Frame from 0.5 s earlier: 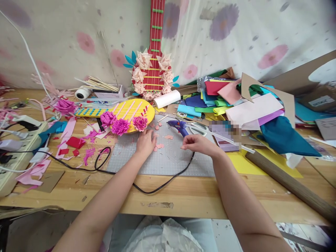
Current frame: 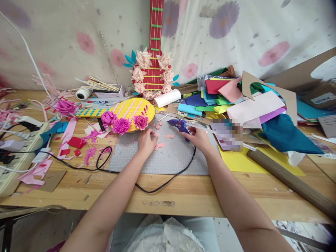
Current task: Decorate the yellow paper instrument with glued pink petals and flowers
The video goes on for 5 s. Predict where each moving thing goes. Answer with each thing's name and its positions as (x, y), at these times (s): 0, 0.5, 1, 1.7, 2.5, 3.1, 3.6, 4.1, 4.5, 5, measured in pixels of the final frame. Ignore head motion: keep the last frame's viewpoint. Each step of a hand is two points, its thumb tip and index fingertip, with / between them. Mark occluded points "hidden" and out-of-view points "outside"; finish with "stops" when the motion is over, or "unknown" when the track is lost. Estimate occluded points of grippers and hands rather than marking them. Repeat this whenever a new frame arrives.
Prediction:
blue hot glue gun: (181, 125) (181, 126) (181, 125) (180, 125) (180, 125) (181, 125) (176, 134) stops
small pink paper petal: hidden (157, 130) (155, 132) (157, 136) (161, 137) (154, 136) stops
left hand: (156, 136)/(155, 135) (156, 138)/(158, 132) (155, 135)/(156, 131) (159, 138)/(156, 131) (162, 140)/(159, 135) (156, 135)/(151, 132) stops
right hand: (182, 133)/(187, 132) (178, 135)/(182, 129) (178, 131)/(182, 130) (166, 141)/(169, 136) (170, 136)/(174, 135) (176, 130)/(179, 131) (171, 140)/(172, 138) stops

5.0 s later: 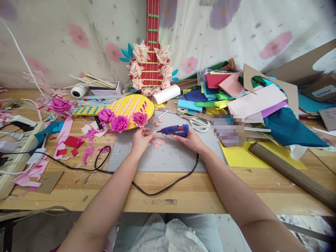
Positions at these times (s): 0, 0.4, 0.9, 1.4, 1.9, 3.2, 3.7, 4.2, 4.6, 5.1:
blue hot glue gun: (177, 130) (179, 129) (184, 122) stops
small pink paper petal: (155, 132) (155, 132) (158, 134) (160, 132) (156, 127) hidden (146, 123) (147, 123) hidden hidden
left hand: (157, 133)/(150, 130) (157, 132)/(150, 130) (162, 134)/(156, 130) (158, 133)/(157, 129) (157, 131)/(156, 127) (143, 118)/(137, 98) (142, 118)/(137, 98) (144, 122)/(140, 101) (146, 124)/(143, 103) (142, 125)/(147, 105)
right hand: (172, 136)/(171, 132) (175, 134)/(175, 131) (179, 126)/(185, 126) (163, 134)/(166, 133) (156, 129)/(157, 129) unknown

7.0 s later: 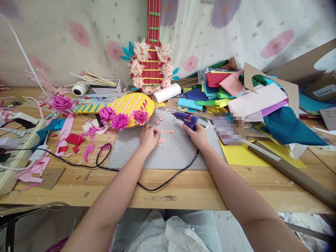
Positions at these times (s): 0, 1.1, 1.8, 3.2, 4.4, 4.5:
blue hot glue gun: (187, 120) (187, 119) (187, 120) (181, 127) stops
left hand: (160, 132)/(158, 133) (158, 129)/(156, 128) (158, 128)/(157, 124) (159, 127)/(161, 129) stops
right hand: (183, 125)/(185, 127) (184, 125)/(185, 127) (183, 126)/(184, 126) (175, 132)/(177, 133) stops

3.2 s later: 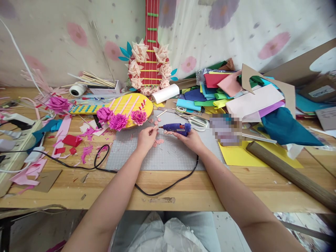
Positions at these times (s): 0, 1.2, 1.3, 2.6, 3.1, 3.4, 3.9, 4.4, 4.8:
blue hot glue gun: (179, 128) (179, 128) (179, 128) (185, 123) stops
small pink paper petal: (157, 127) (157, 128) (157, 128) (155, 124) (152, 126) (151, 125) (144, 128) (119, 120) (124, 124)
left hand: (158, 128)/(159, 130) (157, 130)/(160, 131) (158, 130)/(160, 131) (156, 125)/(158, 129) (152, 125)/(155, 132) (151, 126)/(153, 132) (147, 127)/(140, 125) (123, 118)/(113, 117) (127, 123)/(119, 119)
right hand: (173, 133)/(175, 133) (173, 133)/(176, 134) (173, 133)/(175, 134) (187, 135)/(196, 133) (152, 128)/(160, 124) (150, 126)/(158, 120) (146, 128)/(153, 121) (153, 116)/(154, 120) (154, 115)/(156, 124)

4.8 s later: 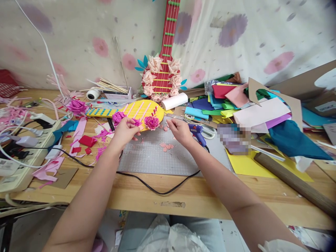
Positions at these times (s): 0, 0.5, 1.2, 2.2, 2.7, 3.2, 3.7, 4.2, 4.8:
small pink paper petal: (139, 128) (144, 132) (143, 134) (147, 129) (147, 128) hidden hidden hidden hidden
left hand: (142, 127)/(135, 123) (146, 133)/(139, 127) (145, 134)/(136, 130) (150, 127)/(141, 124) (151, 126)/(142, 123) (147, 126)/(141, 124) (150, 126)/(146, 125) (149, 127)/(145, 125) (164, 139)/(165, 138)
right hand: (167, 121)/(169, 129) (165, 130)/(166, 132) (149, 129)/(149, 115) (149, 123)/(153, 113) (150, 124)/(153, 114) (150, 124)/(153, 114) (150, 124)/(153, 114) (153, 123)/(155, 114) (177, 136)/(180, 139)

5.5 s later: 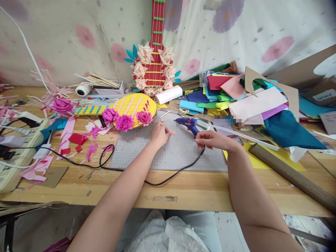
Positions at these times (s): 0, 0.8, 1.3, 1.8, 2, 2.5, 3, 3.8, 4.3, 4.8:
blue hot glue gun: (190, 124) (188, 123) (189, 123) (189, 123) (189, 123) (189, 123) (191, 122) (190, 123) (183, 129) (181, 130)
left hand: (172, 133)/(168, 134) (163, 133)/(160, 132) (162, 134)/(160, 130) (162, 134)/(159, 132) (161, 135)/(159, 131) (157, 134)/(157, 130) (157, 131)/(157, 128) (158, 130)/(159, 128) (159, 129)/(158, 123) (160, 128)/(156, 120)
right hand: (194, 141)/(197, 144) (184, 128)/(188, 129) (185, 127)/(187, 128) (185, 127)/(187, 128) (185, 127)/(188, 128) (185, 127)/(187, 127) (187, 127)/(187, 129) (184, 127)/(185, 129) (177, 133)/(177, 133) (175, 135)/(175, 133)

